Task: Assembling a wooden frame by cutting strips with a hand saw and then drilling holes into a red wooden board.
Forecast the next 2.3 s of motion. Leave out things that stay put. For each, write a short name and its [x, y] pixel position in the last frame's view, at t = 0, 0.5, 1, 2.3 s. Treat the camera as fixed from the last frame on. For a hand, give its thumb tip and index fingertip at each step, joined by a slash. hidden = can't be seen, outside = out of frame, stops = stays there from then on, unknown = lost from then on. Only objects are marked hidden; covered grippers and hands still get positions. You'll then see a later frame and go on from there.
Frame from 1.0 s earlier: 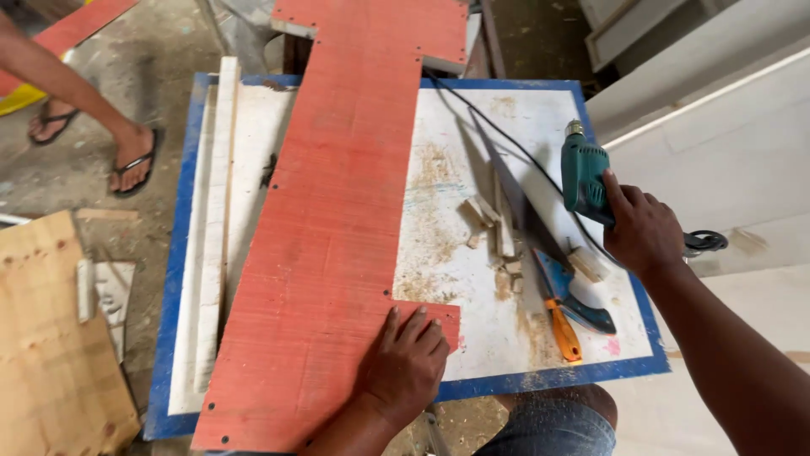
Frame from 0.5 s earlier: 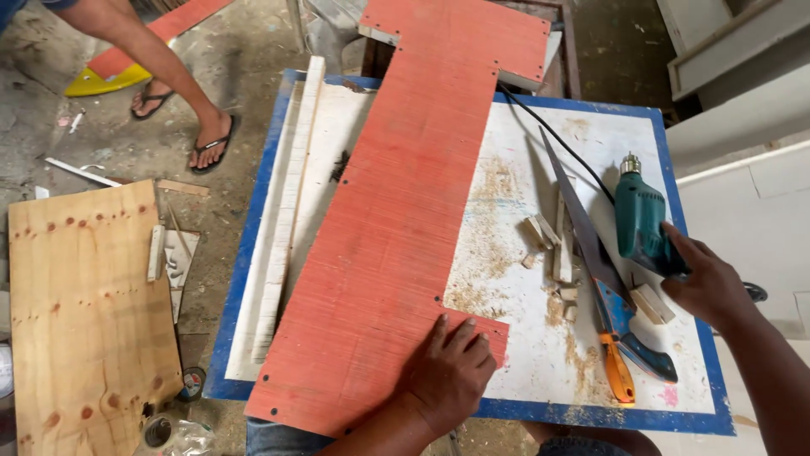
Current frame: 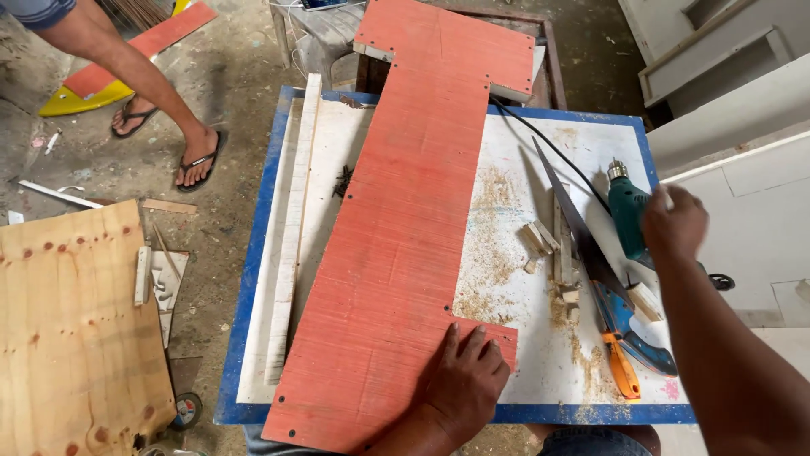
left hand: [497, 374]/[500, 363] [488, 371]/[504, 347] [484, 421]/[489, 416] [498, 374]/[501, 362]
right hand: [661, 188]/[667, 188] [344, 179]/[327, 176] [309, 186]/[307, 180] [504, 338]/[504, 341]

